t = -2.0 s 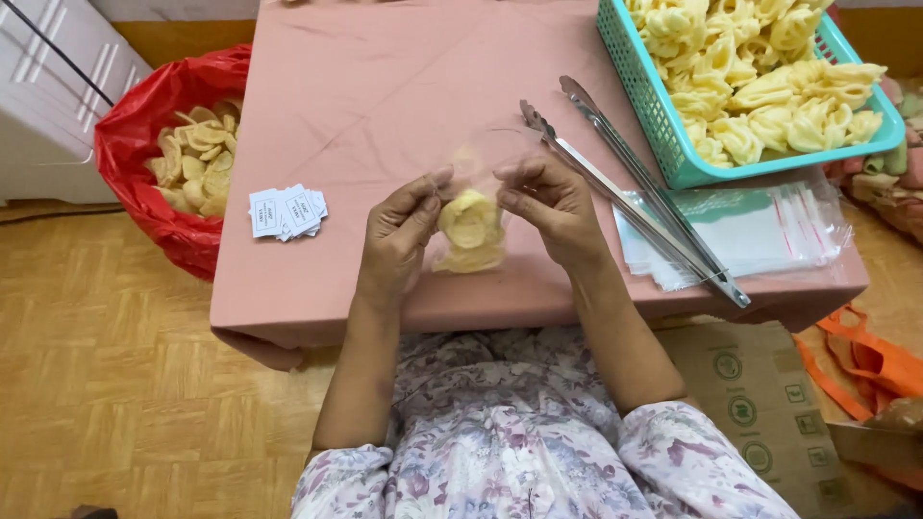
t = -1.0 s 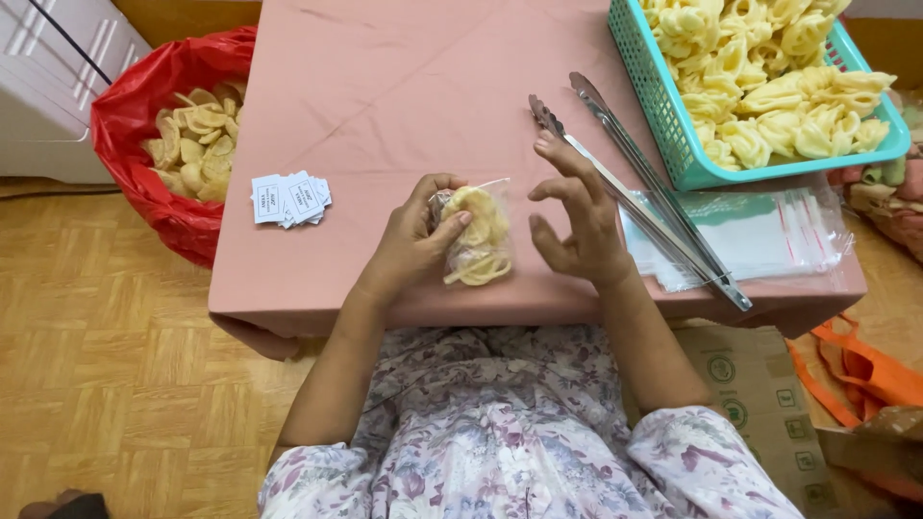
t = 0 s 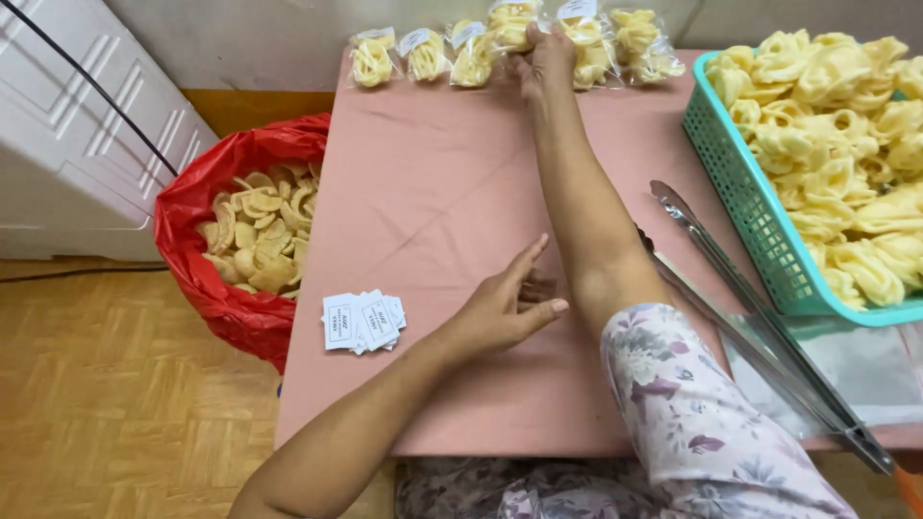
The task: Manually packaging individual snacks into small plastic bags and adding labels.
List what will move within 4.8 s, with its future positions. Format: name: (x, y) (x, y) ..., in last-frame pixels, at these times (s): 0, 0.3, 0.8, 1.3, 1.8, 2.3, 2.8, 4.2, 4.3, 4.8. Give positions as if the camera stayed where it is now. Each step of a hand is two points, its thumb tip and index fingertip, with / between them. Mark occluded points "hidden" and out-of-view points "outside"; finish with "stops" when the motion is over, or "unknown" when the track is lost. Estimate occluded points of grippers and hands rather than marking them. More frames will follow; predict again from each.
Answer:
filled clear snack packet: (515, 27) (508, 35) (556, 65) stops
metal tongs: (750, 317) (750, 317) (750, 317) (750, 317) (750, 317) (750, 317) (750, 317) (750, 317) (737, 312) (715, 296)
small clear plastic bag: hidden hidden hidden hidden (869, 363) outside (864, 464) (619, 428) (581, 382) (567, 340)
left hand: (561, 306)/(542, 234) (564, 298)/(547, 231) (546, 319)/(541, 260) (650, 360)/(676, 339) (760, 496)/(805, 451) (764, 490)/(774, 423) (837, 441)/(875, 404) (594, 470)/(626, 364) (569, 432)/(580, 333) (593, 368)/(574, 259)
right hand: (527, 25)/(547, 23) (529, 26)/(540, 32) (591, 91)/(614, 99) (873, 381)/(902, 383) (881, 358)/(906, 369) outside (819, 458)/(831, 460) (734, 487)/(728, 441) (755, 406)/(781, 361) (728, 355)/(772, 310)

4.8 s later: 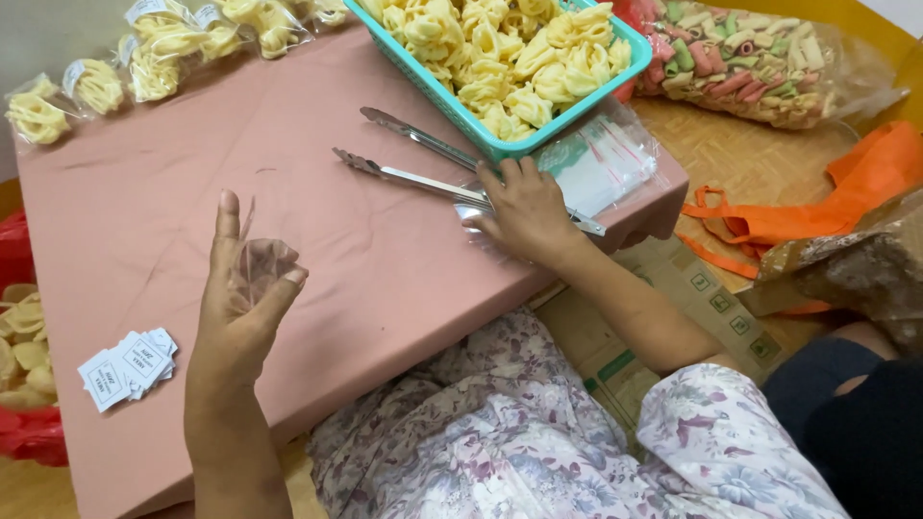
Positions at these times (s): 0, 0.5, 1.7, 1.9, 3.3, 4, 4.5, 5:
metal tongs: (464, 176) (448, 193) (429, 197) (416, 202) (399, 223) stops
small clear plastic bag: (263, 267) (251, 295) (264, 290) (261, 285) (289, 347) (313, 362) (324, 376) (333, 418)
left hand: (300, 278)/(227, 197) (284, 302)/(211, 235) (296, 310)/(239, 240) (301, 301)/(236, 237) (354, 342)/(346, 315) (378, 352)/(367, 336) (397, 365)/(372, 345) (410, 390)/(385, 375)
right hand: (474, 216)/(478, 164) (461, 223)/(461, 159) (451, 182)/(452, 183) (429, 222)/(432, 181) (341, 484)/(366, 428) (379, 498)/(380, 436) (361, 470)/(391, 422) (376, 469)/(403, 430)

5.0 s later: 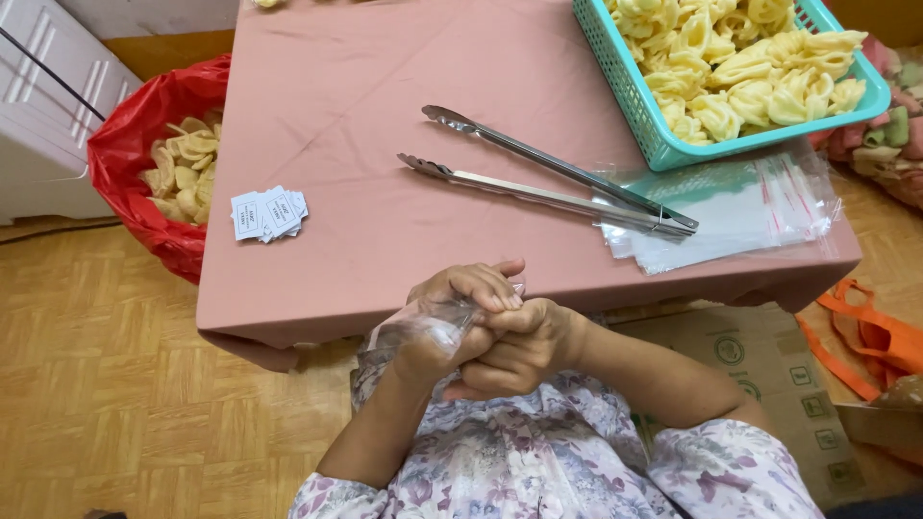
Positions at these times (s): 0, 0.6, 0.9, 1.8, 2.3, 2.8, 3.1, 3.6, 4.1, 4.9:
metal tongs: (548, 180) (548, 180) (548, 180) (545, 143) outside (865, 48) (748, 176) (745, 185) (734, 180) (782, 185)
small clear plastic bag: (430, 326) (446, 303) (452, 307) (425, 267) (357, 240) (451, 236) (485, 219) (488, 232) (488, 248) (482, 242)
yellow curly cracker: hidden hidden hidden hidden hidden hidden (561, 133) (530, 149) (516, 147) (502, 212)
left hand: (511, 331)/(493, 308) (510, 315)/(507, 269) (512, 316)/(511, 292) (463, 283)/(448, 244) (400, 263)/(363, 201) (475, 260)/(468, 199) (506, 237)/(522, 192) (509, 268)/(516, 199) (513, 282)/(530, 209) (492, 265)/(516, 198)
right hand: (445, 386)/(479, 365) (497, 454)/(520, 423) (503, 451)/(523, 427) (565, 179)/(582, 143) (903, 104)/outside outside/(910, 81) (853, 232)/(808, 174) (839, 243)/(811, 158) (816, 235)/(801, 152) (894, 235)/(853, 154)

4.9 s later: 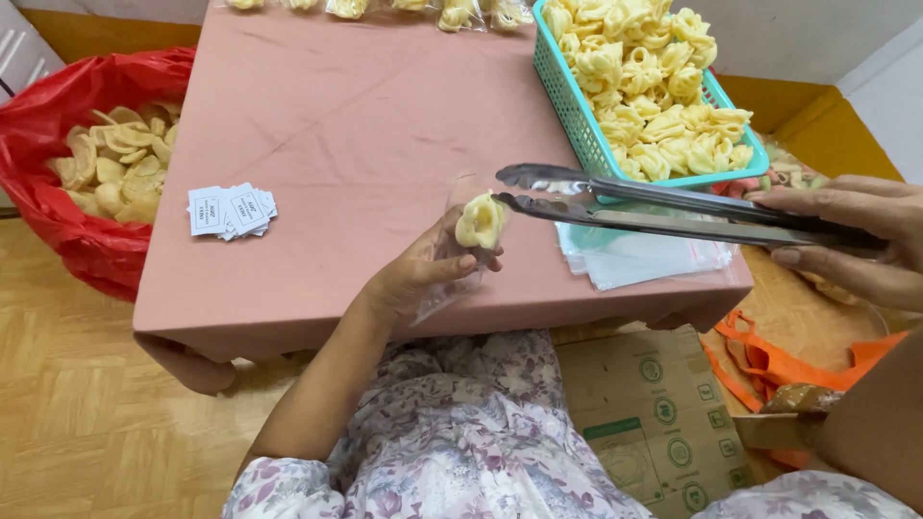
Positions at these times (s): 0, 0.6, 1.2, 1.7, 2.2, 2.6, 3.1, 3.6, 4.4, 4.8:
metal tongs: (707, 213) (694, 136) (536, 121) (573, 132) (564, 144) (781, 117) (900, 160) (848, 160) (816, 173) (842, 133)
small clear plastic bag: (461, 248) (492, 248) (491, 241) (479, 227) (472, 179) (431, 174) (452, 129) (452, 136) (460, 151) (458, 147)
yellow curly cracker: (482, 222) (498, 223) (483, 252) (469, 252) (477, 223) (440, 215) (457, 163) (455, 174) (452, 184) (450, 182)
left hand: (474, 268)/(492, 212) (495, 224)/(512, 190) (490, 212)/(496, 203) (489, 215)/(480, 204) (460, 199)/(457, 163) (434, 197)/(417, 191) (455, 145)/(447, 110) (457, 175)/(459, 137) (463, 184)/(464, 139) (462, 182)/(463, 136)
right hand: (784, 254)/(755, 193) (631, 231)/(631, 198) (489, 215)/(515, 228) (512, 198)/(509, 184) (502, 226)/(505, 217) (778, 168)/(776, 175) (862, 169)/(858, 161) (837, 163)/(817, 159) (790, 180)/(838, 155) (802, 139)/(825, 112)

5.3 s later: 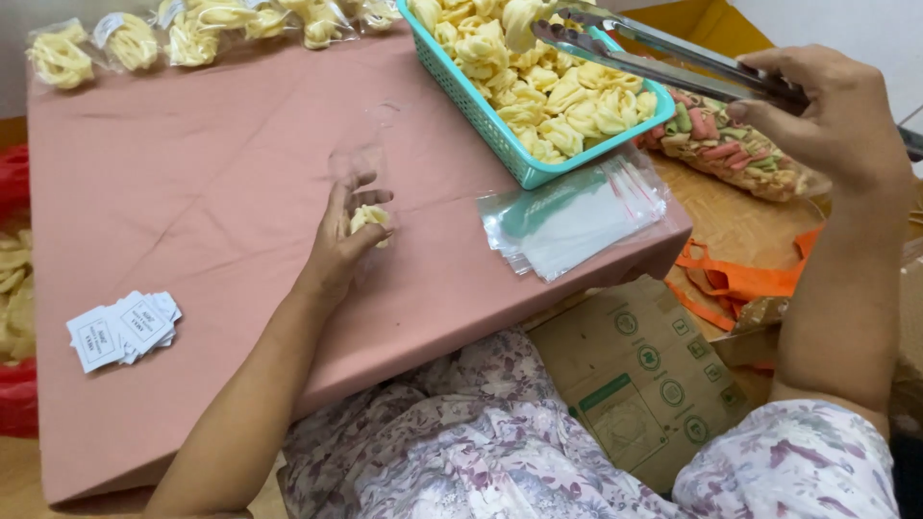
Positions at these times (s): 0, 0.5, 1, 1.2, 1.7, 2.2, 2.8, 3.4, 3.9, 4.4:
metal tongs: (728, 84) (599, 140) (624, 140) (629, 137) (632, 132) (602, 107) outside (471, 188) (478, 209) (478, 209)
small clear plastic bag: (365, 185) (372, 202) (378, 187) (386, 191) (379, 213) (380, 210) (353, 206) (375, 239) (380, 267) (378, 266)
yellow curly cracker: (371, 223) (379, 233) (377, 231) (374, 232) (373, 243) (377, 240) (372, 230) (386, 280) (395, 309) (389, 313)
yellow curly cracker: (525, 20) (380, 106) (384, 125) (394, 160) (395, 184) (390, 192) (329, 176) (349, 191) (360, 211) (373, 234)
left hand: (385, 228)/(372, 176) (390, 239)/(394, 182) (399, 243)/(401, 188) (398, 238)/(395, 185) (385, 212)/(395, 151) (366, 147)/(398, 154) (310, 162)/(335, 136) (331, 148)/(347, 154) (351, 165)/(365, 193) (363, 163)/(390, 166)
right hand: (725, 115)/(743, 64) (627, 181)/(636, 126) (648, 162)/(647, 117) (666, 163)/(661, 108) (678, 158)/(658, 84) (632, 124)/(606, 61) (680, 20)/outside (470, 204)/(492, 186) (357, 250)/(356, 225) (381, 217)/(393, 221)

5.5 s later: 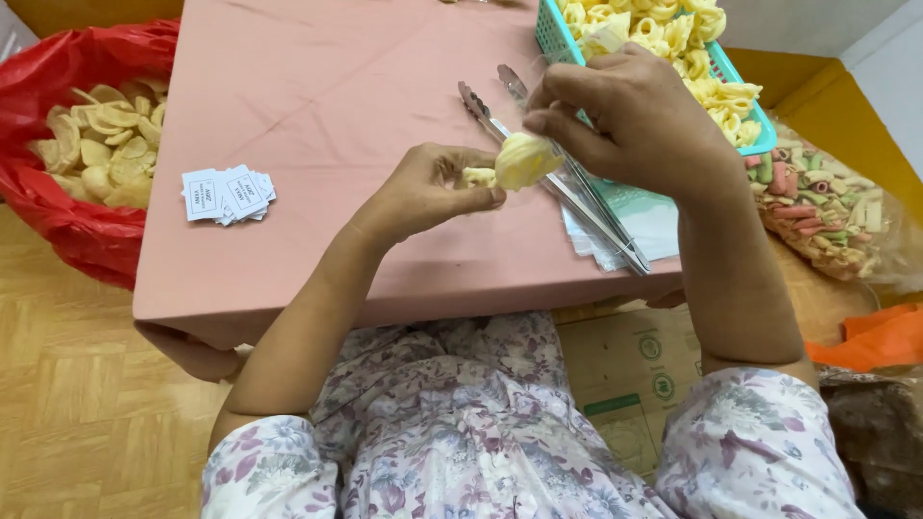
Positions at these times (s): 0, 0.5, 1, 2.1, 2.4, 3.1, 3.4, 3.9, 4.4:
small clear plastic bag: (516, 161) (510, 173) (481, 187) (101, 302) (98, 302) (125, 261) (140, 265) (228, 227) (425, 169)
yellow curly cracker: (479, 179) (471, 213) (457, 240) (189, 356) (194, 359) (237, 324) (241, 328) (296, 281) hidden
yellow curly cracker: (525, 160) (517, 176) (487, 196) (140, 321) (140, 321) (178, 284) (185, 290) (257, 247) (391, 198)
small white printed label: hidden hidden hidden (253, 187) (260, 177) (316, 160) (289, 153) (353, 141) (486, 168)
left hand: (502, 196)/(511, 175) (499, 219)/(507, 184) (482, 196)/(504, 171) (163, 323)/(121, 275) (165, 323)/(118, 275) (198, 298)/(176, 251) (218, 298)/(187, 254) (293, 251)/(236, 224) (403, 205)/(382, 175)
right hand: (527, 131)/(545, 122) (536, 123)/(543, 122) (490, 152)/(472, 130) (254, 194)/(261, 163) (261, 170)/(267, 169) (314, 146)/(312, 147) (292, 141)/(280, 137) (362, 132)/(363, 124) (497, 161)/(497, 159)

